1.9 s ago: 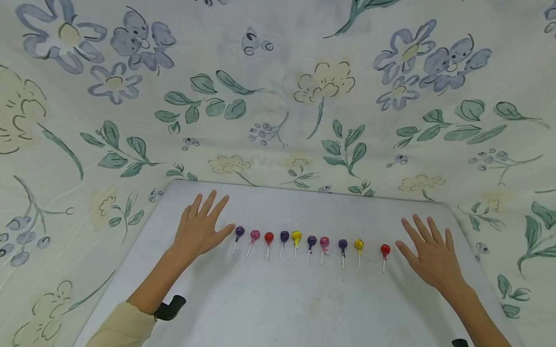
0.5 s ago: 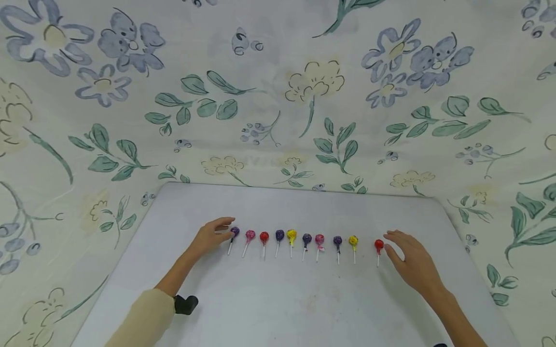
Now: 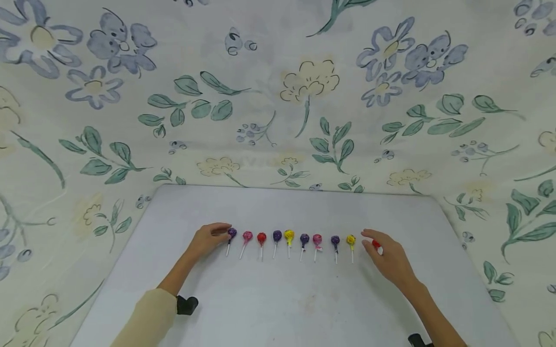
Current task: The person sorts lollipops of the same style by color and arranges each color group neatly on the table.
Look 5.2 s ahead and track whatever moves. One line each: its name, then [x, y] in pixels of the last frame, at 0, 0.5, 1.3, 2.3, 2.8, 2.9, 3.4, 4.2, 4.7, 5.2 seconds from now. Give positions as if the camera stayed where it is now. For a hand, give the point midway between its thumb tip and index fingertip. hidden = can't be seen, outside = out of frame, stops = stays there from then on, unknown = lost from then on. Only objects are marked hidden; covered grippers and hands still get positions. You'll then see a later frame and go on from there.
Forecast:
purple lollipop: [232, 234] [231, 234] [232, 233] [232, 234] [232, 234] [232, 234] [231, 234] [242, 216] stops
purple lollipop: [277, 237] [277, 237] [277, 237] [277, 237] [276, 237] [276, 237] [276, 235] [276, 234] [277, 234] [276, 216]
right hand: [347, 237] [313, 230] [276, 225] [262, 230] [260, 233] [260, 233] [260, 234] [260, 233] [260, 233] [260, 214]

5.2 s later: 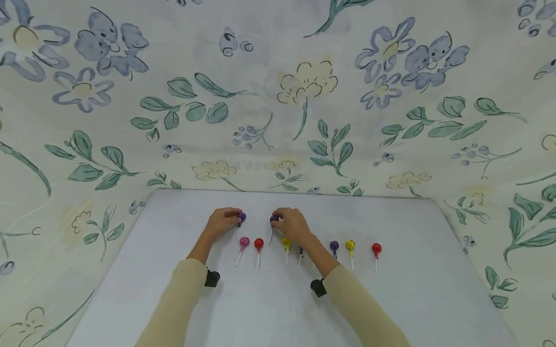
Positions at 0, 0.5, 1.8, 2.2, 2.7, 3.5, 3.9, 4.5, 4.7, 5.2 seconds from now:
purple lollipop: [274, 221] [262, 213] [249, 217] stops
left hand: [227, 214] [226, 214] [226, 213] [225, 213] [225, 212] [223, 217] [232, 233] [233, 240] stops
right hand: [258, 219] [247, 209] [238, 213] [238, 212] [240, 212] [246, 210] [253, 211] [269, 213] [282, 212] [303, 229]

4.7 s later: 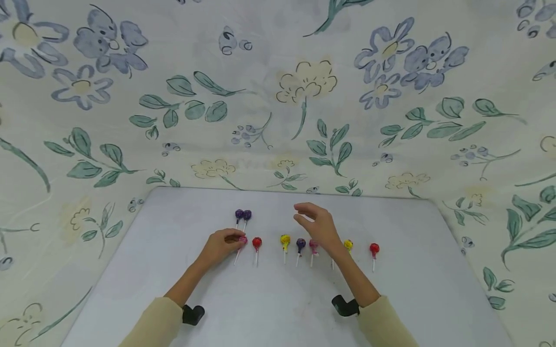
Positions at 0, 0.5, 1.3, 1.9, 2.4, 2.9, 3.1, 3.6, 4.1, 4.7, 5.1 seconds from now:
pink lollipop: [242, 242] [242, 241] [242, 241] [233, 239] stops
pink lollipop: [314, 246] [314, 246] [314, 245] [313, 245] [312, 245] [312, 246] [311, 243] [288, 233] [266, 232] [247, 234] [244, 237]
left hand: [231, 239] [231, 238] [231, 238] [222, 236] stops
right hand: [280, 211] [301, 229] [297, 242] [296, 242] [296, 242] [296, 243] [294, 239] [274, 229] [252, 227] [234, 230] [230, 232]

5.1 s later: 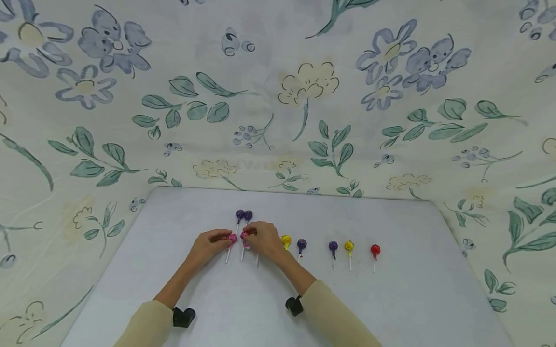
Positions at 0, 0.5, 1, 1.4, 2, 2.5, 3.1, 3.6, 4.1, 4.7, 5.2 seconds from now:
left hand: [219, 234] [219, 235] [219, 235] [218, 235] [219, 234] [218, 234] [221, 232] [240, 236] [246, 238] [248, 241] [247, 242]
right hand: [231, 232] [230, 234] [227, 234] [227, 234] [230, 229] [240, 224] [261, 218] [277, 220] [303, 216] [336, 222] [362, 235]

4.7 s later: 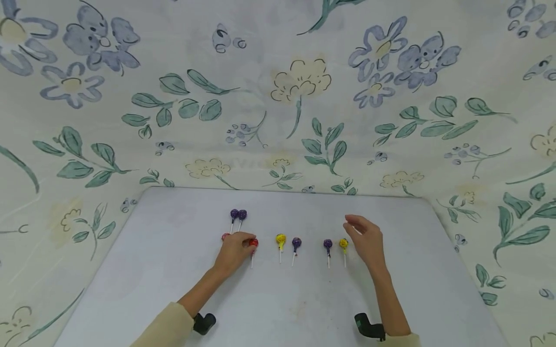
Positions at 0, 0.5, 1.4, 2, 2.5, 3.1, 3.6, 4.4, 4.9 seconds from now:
red lollipop: [254, 244] [254, 244] [254, 244] [254, 244] [253, 245] [238, 256] [218, 266] stops
red lollipop: [369, 248] [369, 248] [369, 248] [369, 248] [370, 248] [369, 247] [369, 247] [362, 240] [336, 239]
left hand: [243, 240] [242, 242] [242, 242] [242, 241] [242, 243] [225, 251] [207, 261] stops
right hand: [330, 220] [356, 232] [357, 243] [354, 243] [354, 243] [354, 243] [354, 244] [347, 236] [320, 236]

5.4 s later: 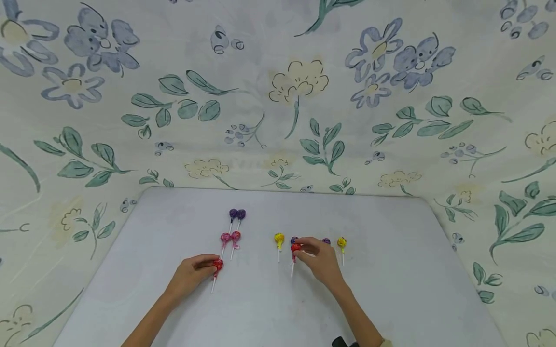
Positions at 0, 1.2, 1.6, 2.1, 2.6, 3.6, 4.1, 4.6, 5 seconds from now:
red lollipop: [295, 249] [231, 263] stops
left hand: [206, 260] [206, 260] [206, 260] [206, 259] [205, 259] [205, 258] [204, 258] [203, 255] [202, 246]
right hand: [281, 245] [218, 260] [216, 260] [215, 260] [215, 260] [215, 259] [222, 254] [242, 245] [267, 239]

